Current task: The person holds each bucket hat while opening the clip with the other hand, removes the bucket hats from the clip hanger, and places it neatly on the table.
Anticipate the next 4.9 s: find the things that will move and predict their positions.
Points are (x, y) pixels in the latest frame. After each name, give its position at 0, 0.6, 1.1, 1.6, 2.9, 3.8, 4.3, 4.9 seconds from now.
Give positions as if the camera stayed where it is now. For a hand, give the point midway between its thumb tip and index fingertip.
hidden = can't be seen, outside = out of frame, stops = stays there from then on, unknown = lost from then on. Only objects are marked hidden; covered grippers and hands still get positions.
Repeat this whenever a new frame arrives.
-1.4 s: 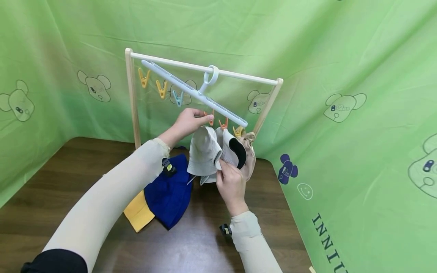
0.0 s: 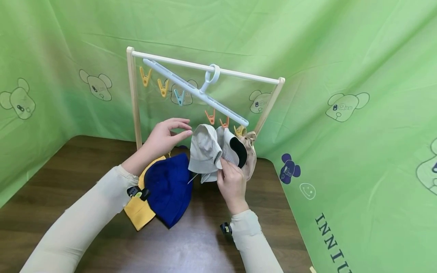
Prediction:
plain white bucket hat: (205, 150) (204, 151) (204, 148) (196, 148) (194, 156) (189, 174) (188, 179) (186, 183)
left hand: (203, 132) (190, 149) (183, 164) (173, 165) (166, 161) stops
right hand: (232, 162) (232, 162) (232, 159) (223, 154) (223, 157) (220, 169) (217, 176) (214, 185)

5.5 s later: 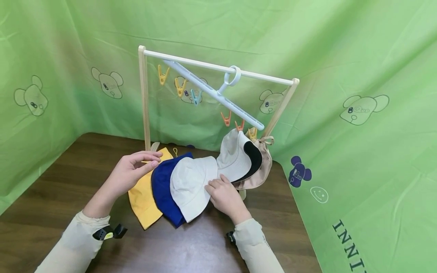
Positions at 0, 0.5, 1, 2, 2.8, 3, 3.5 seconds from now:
left hand: (171, 163) (174, 166) (174, 167) (177, 169) (207, 164) (222, 157) (249, 140)
right hand: (221, 191) (222, 193) (219, 187) (251, 171) (270, 167) stops

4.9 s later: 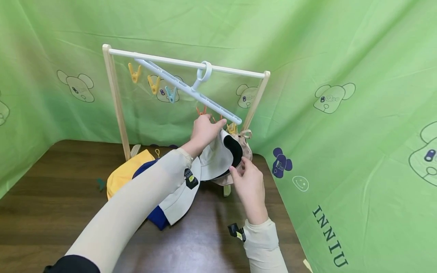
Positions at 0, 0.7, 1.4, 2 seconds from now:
right hand: (248, 162) (248, 162) (244, 162) (238, 164)

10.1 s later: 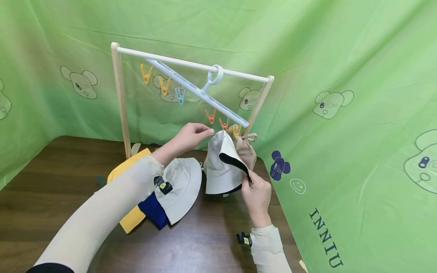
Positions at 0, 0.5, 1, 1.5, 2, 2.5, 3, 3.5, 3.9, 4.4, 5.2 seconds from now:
white bucket hat with black lining and logo: (223, 165) (223, 162) (223, 161) (222, 158) (217, 154) (211, 144) (200, 140) (195, 163) (195, 170) (195, 175) (194, 180)
left hand: (224, 131) (211, 140) (192, 153) (178, 163) (167, 166) (163, 165) (161, 164) (160, 164) (160, 163) stops
right hand: (255, 173) (255, 172) (254, 172) (254, 167) (250, 158) (243, 148) (235, 142) (230, 155) (230, 161) (230, 171) (224, 185)

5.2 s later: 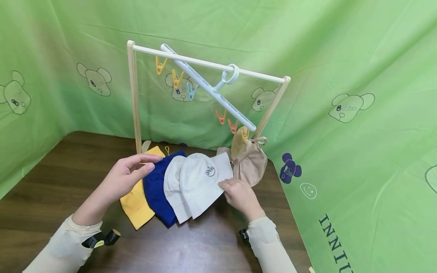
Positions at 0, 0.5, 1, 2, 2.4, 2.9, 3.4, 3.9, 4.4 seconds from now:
left hand: (168, 163) (170, 164) (170, 166) (171, 169) (171, 170) (173, 171) (173, 170) (176, 170) (186, 170)
right hand: (234, 186) (232, 188) (233, 191) (237, 186) (248, 177) (268, 166) (280, 161) (275, 163) (270, 166)

